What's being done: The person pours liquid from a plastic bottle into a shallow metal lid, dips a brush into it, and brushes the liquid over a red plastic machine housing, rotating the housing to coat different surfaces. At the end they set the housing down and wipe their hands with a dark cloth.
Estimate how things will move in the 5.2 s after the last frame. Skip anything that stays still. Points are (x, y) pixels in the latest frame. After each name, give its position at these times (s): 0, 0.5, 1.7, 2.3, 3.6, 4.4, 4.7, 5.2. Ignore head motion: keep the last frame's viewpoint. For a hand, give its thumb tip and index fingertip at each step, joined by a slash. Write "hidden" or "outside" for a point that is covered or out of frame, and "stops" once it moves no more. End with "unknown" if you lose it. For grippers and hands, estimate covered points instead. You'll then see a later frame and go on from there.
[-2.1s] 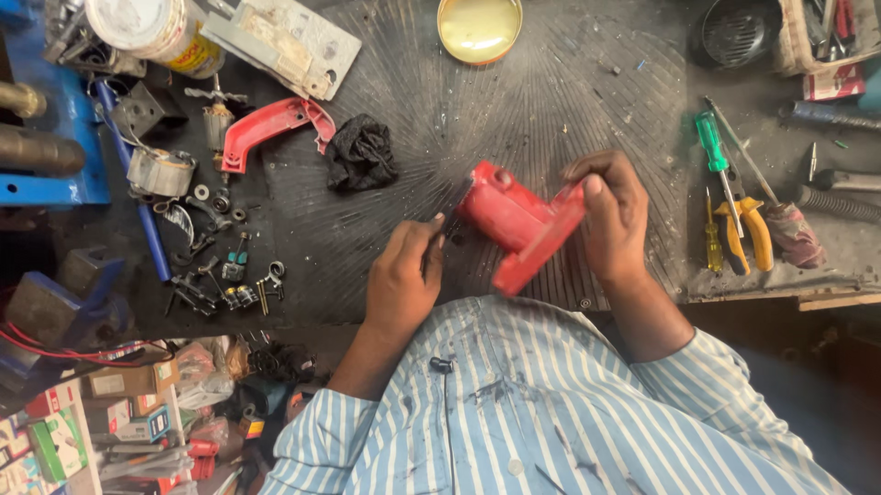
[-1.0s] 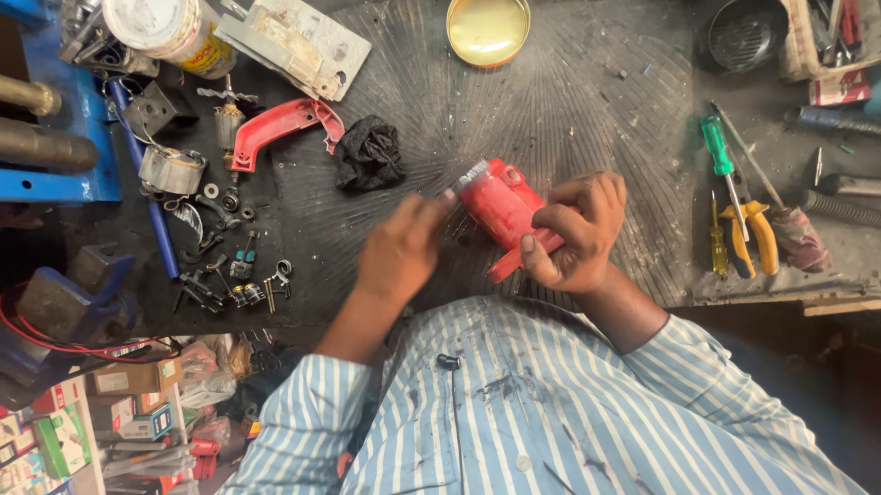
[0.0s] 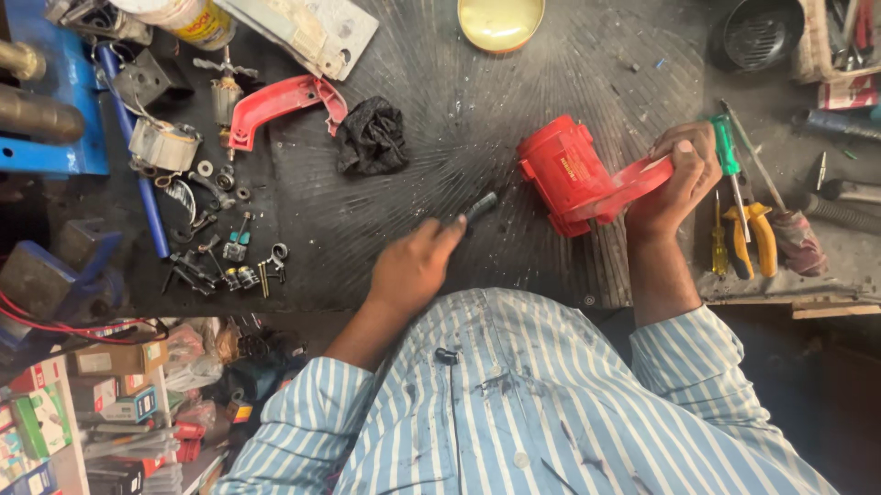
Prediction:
red plastic motor housing with handle: (581, 180) (581, 179) (571, 183) (541, 184) (522, 220) (540, 229) stops
dark blue toothbrush: (471, 213) (456, 209) (539, 210) (532, 199) (519, 11) (446, 204) (497, 216) (511, 213)
left hand: (446, 243)/(461, 223) (440, 225)/(445, 210) (495, 225)/(519, 205) (477, 216)/(509, 181) (494, 23)/(504, 12) (435, 208)/(458, 183) (451, 236)/(473, 224) (457, 237)/(483, 220)
right hand: (681, 147)/(659, 158) (691, 135)/(654, 150) (667, 160)/(643, 168) (579, 195)/(591, 189) (565, 226)/(537, 182) (582, 194)/(568, 156) (581, 185)/(566, 155) (606, 206)/(581, 164)

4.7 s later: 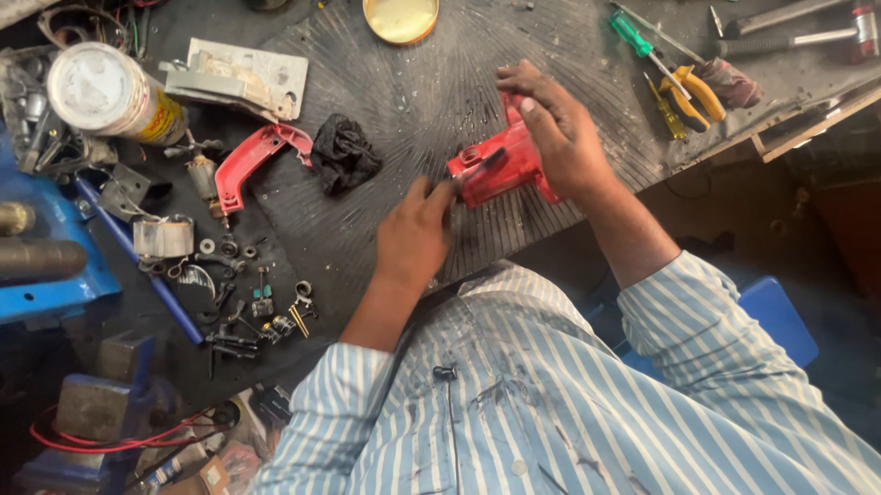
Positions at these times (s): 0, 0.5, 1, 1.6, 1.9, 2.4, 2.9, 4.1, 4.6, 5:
red plastic motor housing with handle: (509, 161) (513, 158) (512, 158) (516, 168) (516, 171) (518, 173) (520, 173) stops
dark blue toothbrush: (471, 172) (481, 164) (450, 161) (494, 172) (508, 204) (461, 190) (485, 164) (515, 94) (497, 106) (499, 106)
left hand: (441, 209)/(454, 188) (446, 207)/(461, 181) (428, 201)/(443, 165) (463, 225)/(479, 183) (468, 242)/(487, 206) (432, 205)/(442, 195) (483, 132)/(487, 134) (532, 103)/(521, 86) (527, 105)/(504, 88) (510, 106)/(496, 78)
right hand: (526, 105)/(502, 88) (554, 109)/(517, 90) (550, 114)/(522, 95) (562, 155)/(547, 130) (567, 170)/(553, 141) stops

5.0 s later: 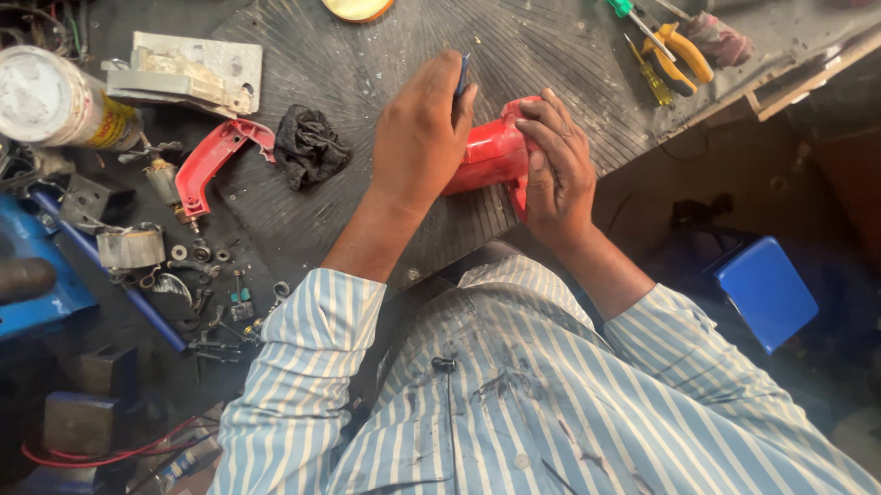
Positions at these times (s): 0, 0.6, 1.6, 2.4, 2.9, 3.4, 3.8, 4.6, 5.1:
red plastic motor housing with handle: (497, 153) (494, 153) (494, 158) (500, 146) (482, 162) (525, 115) (490, 103) (468, 108) (465, 107)
dark blue toothbrush: (461, 85) (452, 90) hidden hidden (435, 142) (374, 192) (324, 175) (451, 202) (437, 198)
left hand: (473, 84)/(455, 55) (460, 87)/(444, 64) (492, 46)/(487, 105) (473, 46)/(479, 100) (478, 81)/(453, 128) (395, 160)/(409, 189) (306, 173)/(323, 176) (413, 250)/(426, 206) (427, 224)/(415, 227)
right hand: (534, 150)/(522, 125) (536, 147)/(520, 122) (539, 142)/(528, 119) (539, 137)/(525, 107) (526, 148)/(521, 121) (574, 155)/(599, 114) (513, 167)/(567, 78) (459, 110)/(456, 34) (459, 109)/(458, 40)

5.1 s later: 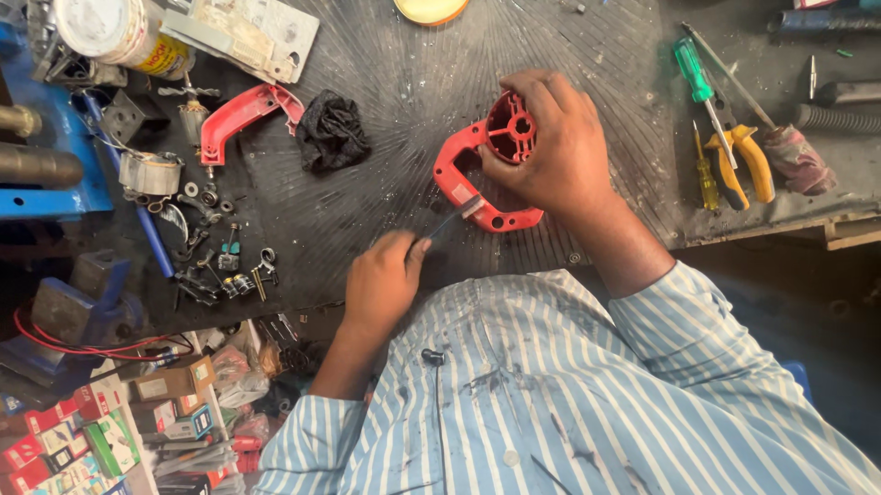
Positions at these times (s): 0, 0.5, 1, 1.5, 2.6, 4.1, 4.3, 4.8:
dark blue toothbrush: (446, 223) (438, 206) (454, 227) (450, 211) (434, 204) (434, 185) (465, 219) (454, 173)
left hand: (427, 244)/(416, 243) (431, 218)/(415, 243) (433, 225)/(416, 249) (434, 228)/(415, 250) (425, 227)/(406, 251) (425, 206)/(405, 225) (441, 218)/(415, 236) (432, 182)/(412, 194)
right hand: (490, 149)/(508, 83) (490, 150)/(507, 84) (481, 159)/(497, 101) (487, 153)/(502, 97) (489, 144)/(507, 91) (491, 150)/(501, 87) (500, 163)/(490, 97) (501, 167)/(487, 105)

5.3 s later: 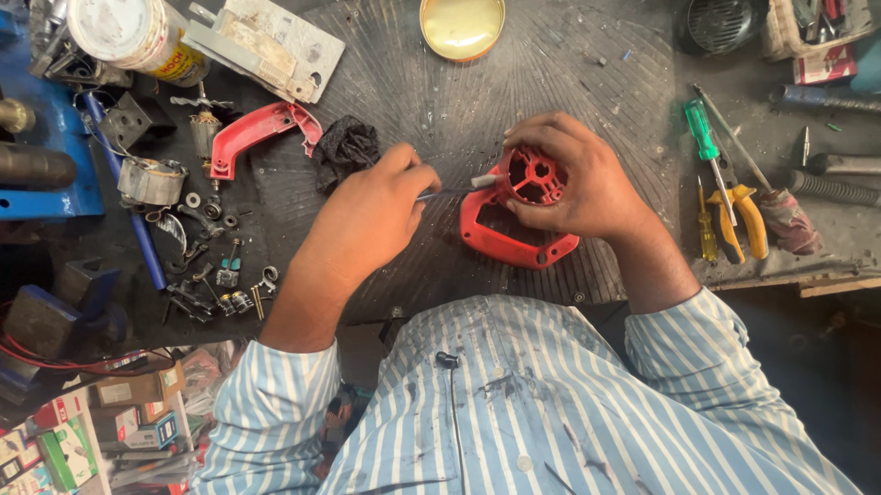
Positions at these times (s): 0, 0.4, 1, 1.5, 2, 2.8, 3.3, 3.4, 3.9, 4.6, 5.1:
red plastic motor housing with handle: (524, 195) (551, 151) (548, 203) (549, 158) (550, 148) (548, 146) (543, 144) (532, 147) stops
dark blue toothbrush: (452, 190) (407, 112) (473, 209) (517, 163) (519, 190) (523, 188) (485, 156) (487, 161) (445, 17) (488, 41) (433, 37)
left hand: (420, 202)/(428, 186) (368, 128)/(364, 113) (442, 229)/(449, 205) (452, 195)/(500, 162) (454, 213)/(507, 186) (456, 214)/(509, 181) (452, 197)/(480, 153) (453, 196)/(477, 157) (442, 32)/(450, 2) (470, 68)/(487, 17) (438, 63)/outside
right hand: (512, 204)/(511, 142) (596, 132)/(601, 97) (572, 165)/(575, 153) (576, 109)/(586, 124) (578, 104)/(587, 121) (568, 103)/(573, 112) (592, 105)/(584, 111) (561, 131)/(565, 129) (562, 119)/(571, 125) (559, 109)/(563, 113) (564, 115)/(561, 116)

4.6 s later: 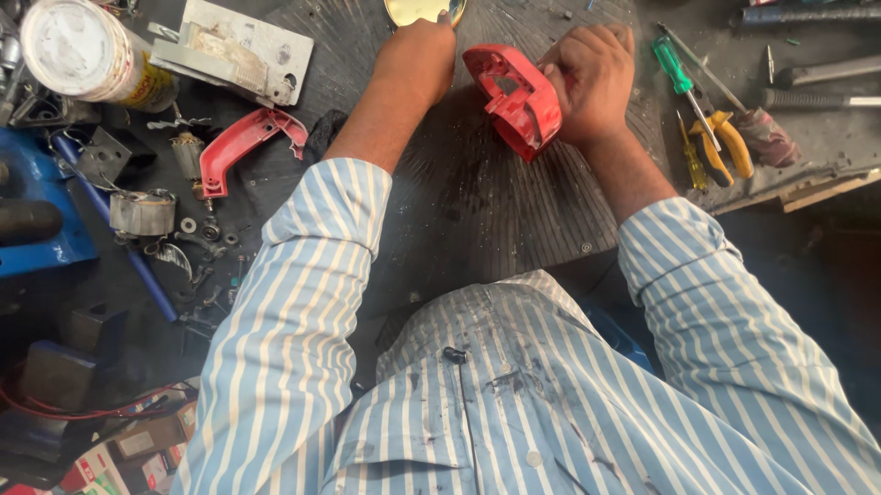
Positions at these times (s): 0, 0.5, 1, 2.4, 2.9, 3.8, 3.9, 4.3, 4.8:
red plastic motor housing with handle: (518, 99) (517, 102) (510, 103) (504, 104) (506, 104) (533, 45) (530, 47) (544, 94) (531, 167)
dark blue toothbrush: (453, 10) (400, 13) (506, 137) (505, 153) (479, 128) (462, 156) (451, 155) (449, 172) (464, 181)
left hand: (440, 40)/outside (409, 39)/outside (495, 184)/(499, 140) (499, 185)/(493, 135) (479, 179)/(475, 142) (461, 200)/(447, 152) (452, 202)/(438, 155) (437, 204)/(437, 196) (453, 228)/(455, 182)
right hand: (537, 62)/(542, 65) (543, 67)/(540, 69) (543, 69)/(541, 70) (545, 76)/(541, 77) (547, 76)/(543, 78) (563, 38)/outside (555, 95)/(553, 4) (563, 152)/(601, 58) (524, 216)/(579, 159)

